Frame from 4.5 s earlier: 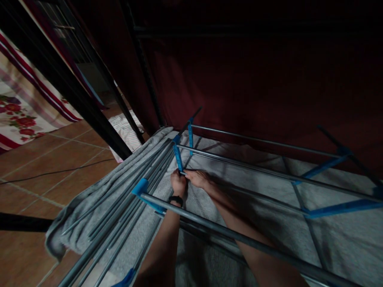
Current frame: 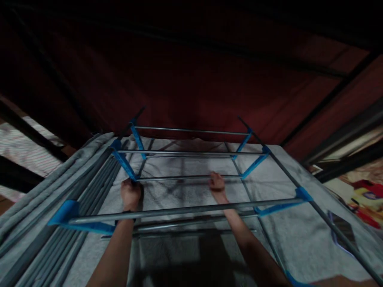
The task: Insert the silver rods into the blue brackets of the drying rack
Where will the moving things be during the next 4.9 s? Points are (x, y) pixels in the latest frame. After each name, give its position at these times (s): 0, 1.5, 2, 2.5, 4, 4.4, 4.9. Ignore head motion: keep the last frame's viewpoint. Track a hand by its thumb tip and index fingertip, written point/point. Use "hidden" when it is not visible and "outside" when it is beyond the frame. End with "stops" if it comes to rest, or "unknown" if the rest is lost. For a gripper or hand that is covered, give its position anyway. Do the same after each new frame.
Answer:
silver metal rod: (180, 234) (180, 234) (180, 234) (191, 242) (195, 185) (191, 162) (193, 154)
left hand: (139, 183)/(135, 186) (161, 196)/(157, 188) (171, 238)/(170, 222) (164, 255)/(175, 233) (181, 195)/(188, 187) (148, 172)/(145, 163) (141, 154)/(131, 147)
right hand: (212, 181)/(208, 175) (225, 216)/(218, 205) (219, 240)/(214, 224) (217, 241)/(212, 232) (207, 192)/(201, 191) (202, 166)/(198, 163) (198, 157)/(191, 153)

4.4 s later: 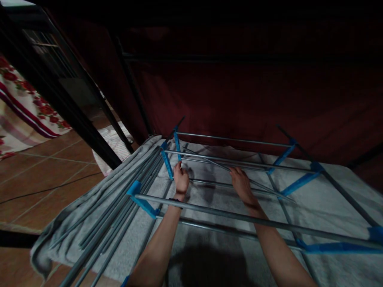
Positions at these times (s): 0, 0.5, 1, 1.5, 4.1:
silver metal rod: (221, 167) (222, 158) (225, 153) (226, 151) (220, 144)
left hand: (184, 169)/(182, 161) (180, 154)/(173, 147) (180, 148)/(176, 141) (180, 147)/(177, 141) (251, 154)/(257, 153)
right hand: (232, 173)/(227, 169) (228, 164)/(222, 158) (231, 160)/(225, 155) (229, 156)/(224, 153) (262, 168)/(260, 161)

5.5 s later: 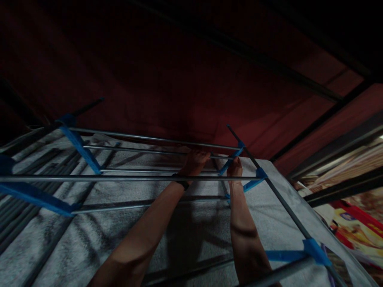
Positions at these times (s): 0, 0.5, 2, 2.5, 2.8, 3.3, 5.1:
silver metal rod: (166, 152) (165, 152) (177, 154) (178, 155) (178, 156) (166, 153) (164, 152)
left hand: (209, 158)/(208, 159) (209, 158)/(209, 158) (92, 154)/(90, 146) (92, 157)/(92, 150) (93, 154)/(91, 148) (149, 167)/(149, 155) (227, 161)/(231, 157)
right hand: (235, 158)/(233, 159) (236, 157)/(233, 159) (159, 159)/(159, 156) (158, 158)/(159, 155) (158, 158)/(160, 156) (160, 155)/(159, 150) (230, 157)/(230, 155)

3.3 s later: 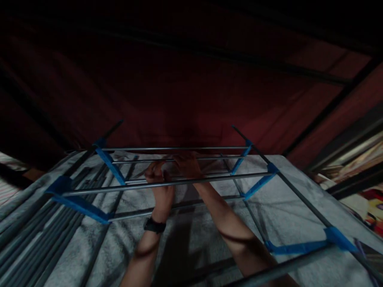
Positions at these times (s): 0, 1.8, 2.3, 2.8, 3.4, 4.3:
left hand: (166, 174)/(165, 163) (236, 160)/(239, 156) stops
right hand: (173, 162)/(172, 158) (239, 156)/(239, 154) (239, 158)/(238, 158) stops

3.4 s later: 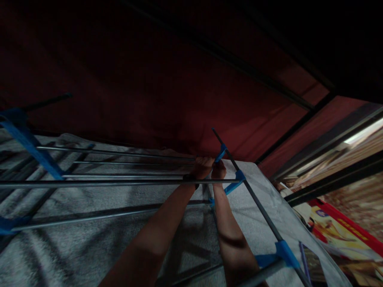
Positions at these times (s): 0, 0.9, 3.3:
right hand: (215, 163)/(213, 161) (214, 165)/(212, 162) (168, 164)/(169, 161)

